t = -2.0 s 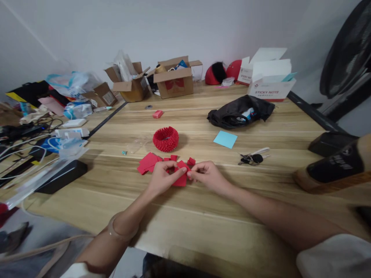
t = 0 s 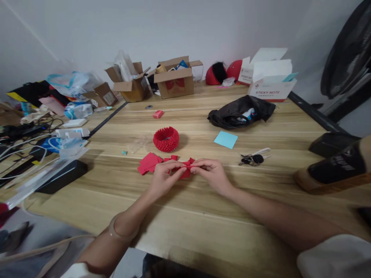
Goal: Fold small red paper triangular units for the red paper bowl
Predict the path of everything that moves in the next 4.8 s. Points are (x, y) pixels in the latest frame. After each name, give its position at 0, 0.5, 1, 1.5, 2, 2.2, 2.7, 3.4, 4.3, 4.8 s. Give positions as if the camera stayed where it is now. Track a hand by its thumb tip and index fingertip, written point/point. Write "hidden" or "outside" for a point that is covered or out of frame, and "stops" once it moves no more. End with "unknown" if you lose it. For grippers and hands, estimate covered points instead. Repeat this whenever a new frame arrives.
right hand: (190, 170)/(190, 168) (191, 167)/(190, 165) (190, 172)/(190, 168) (189, 171)/(188, 166) (191, 176)/(185, 177) (191, 172)/(188, 174) (191, 170)/(189, 174) (190, 170)/(189, 168) stops

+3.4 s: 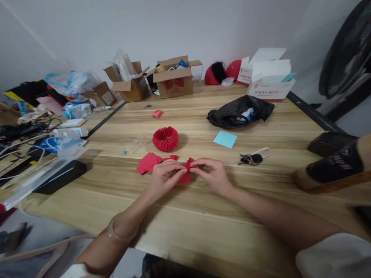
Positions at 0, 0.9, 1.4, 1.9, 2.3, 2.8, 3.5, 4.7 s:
small red folding paper: (186, 170) (186, 171) (186, 170) (182, 165) (176, 161) (184, 166) (187, 169) (187, 170)
left hand: (186, 171)/(189, 171) (184, 171)/(187, 171) (185, 170)/(188, 172) (178, 164)/(179, 160) (177, 162)/(167, 149) (187, 169)/(177, 155) (187, 170)/(186, 163) (185, 170)/(187, 164)
right hand: (190, 170)/(189, 168) (191, 169)/(190, 169) (190, 169)/(190, 170) (189, 170)/(190, 169) (190, 165)/(192, 170) (187, 175)/(189, 175) (188, 171)/(189, 172) (190, 166)/(189, 171)

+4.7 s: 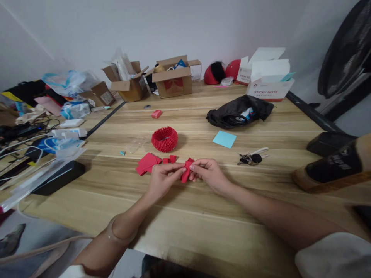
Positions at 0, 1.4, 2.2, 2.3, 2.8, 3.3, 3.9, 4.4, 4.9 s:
right hand: (189, 167)/(188, 172) (189, 166)/(189, 169) (183, 177)/(188, 184) (183, 179)/(187, 184) (190, 165)/(193, 169) (188, 171)/(187, 177) (189, 169)/(189, 167) stops

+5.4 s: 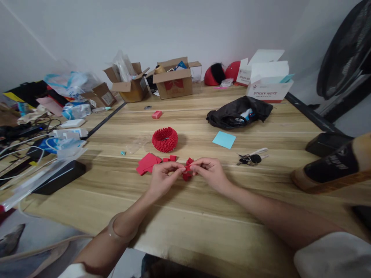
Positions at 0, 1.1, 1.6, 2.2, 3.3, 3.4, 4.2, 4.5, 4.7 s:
small red folding paper: (187, 168) (196, 169) hidden hidden hidden hidden hidden hidden hidden
small red folding paper: (149, 161) (152, 159) (180, 173) (185, 170) stops
left hand: (186, 169)/(186, 170) (146, 155)/(150, 154) (181, 165)/(176, 163) (184, 170)/(183, 169) (188, 172)/(187, 165) stops
right hand: (189, 168)/(189, 170) (191, 162)/(198, 167) (187, 171)/(184, 171) (187, 169)/(185, 172) (188, 167)/(188, 174) (188, 167)/(188, 174) (188, 166)/(189, 174) stops

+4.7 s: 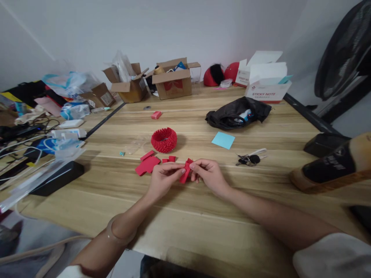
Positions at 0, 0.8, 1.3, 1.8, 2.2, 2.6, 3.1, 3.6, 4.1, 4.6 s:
small red folding paper: (186, 172) (184, 172) (182, 167) (184, 172) (185, 172) (186, 170) (186, 169) (186, 169) (190, 163) (197, 165)
left hand: (186, 171)/(187, 166) (185, 170)/(183, 166) (181, 169)/(182, 161) (182, 168)/(183, 170) (186, 172)/(186, 172) (185, 174)/(187, 171) (184, 172)/(187, 169) (184, 172)/(185, 171) (142, 147)/(145, 147) (140, 152)/(142, 155)
right hand: (189, 166)/(189, 172) (182, 177)/(184, 184) (189, 168)/(191, 172) (187, 172)/(186, 177) (185, 176)/(184, 171) (188, 170)/(188, 168) (187, 172)/(186, 168) (188, 170)/(189, 170) (192, 162)/(197, 166) (198, 155)/(201, 162)

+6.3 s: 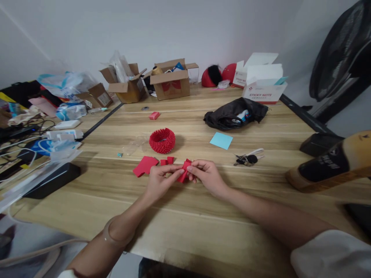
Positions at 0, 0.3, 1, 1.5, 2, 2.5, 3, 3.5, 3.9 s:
left hand: (183, 172)/(185, 167) (183, 173)/(186, 171) (184, 174)/(186, 171) (182, 171)/(184, 170) (180, 168)/(176, 158) (179, 170)/(180, 170) (183, 172)/(183, 174) stops
right hand: (186, 167)/(188, 174) (186, 168)/(188, 174) (188, 165)/(188, 174) (181, 175)/(187, 182) (182, 175)/(186, 180) (187, 170)/(188, 172) (182, 177)/(184, 172) (186, 171)/(187, 170) (186, 170)/(186, 172)

